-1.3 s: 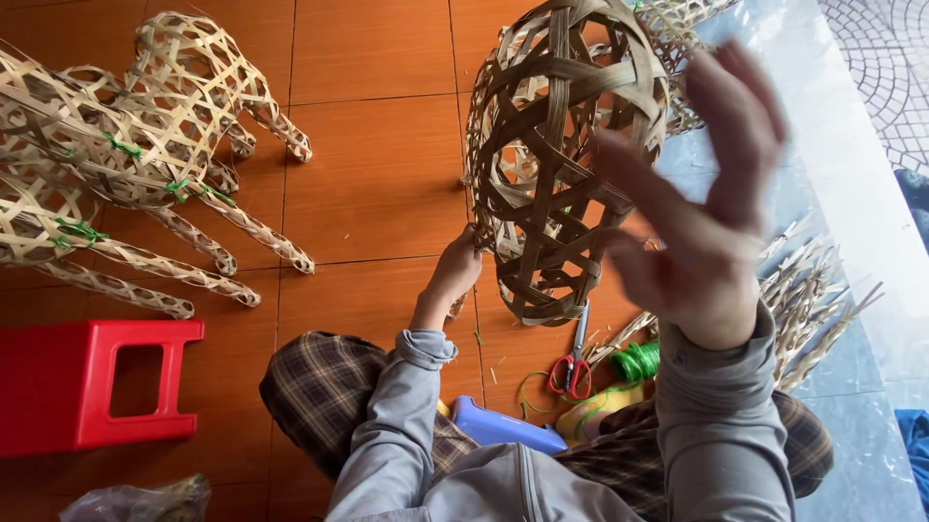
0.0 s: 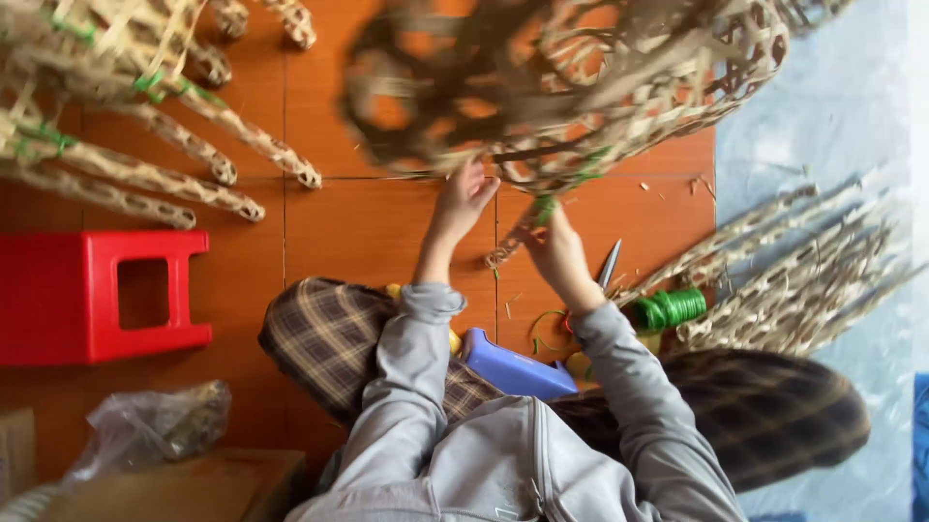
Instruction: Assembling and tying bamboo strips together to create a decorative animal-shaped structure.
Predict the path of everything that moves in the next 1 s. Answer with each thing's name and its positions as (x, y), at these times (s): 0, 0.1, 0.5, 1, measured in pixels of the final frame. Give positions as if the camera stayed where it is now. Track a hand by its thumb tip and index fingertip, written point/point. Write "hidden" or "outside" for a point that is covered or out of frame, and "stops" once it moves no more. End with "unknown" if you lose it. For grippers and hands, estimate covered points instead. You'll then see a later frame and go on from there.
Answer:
woven bamboo animal frame: (581, 84) (543, 89) (538, 104) (507, 128)
left hand: (495, 177)/(491, 176) (497, 177)/(505, 178) (439, 155)/(458, 141) (418, 153)/(433, 155)
right hand: (518, 229)/(531, 208) (504, 228)/(519, 201) (507, 252)/(509, 218) (578, 222)/(618, 201)

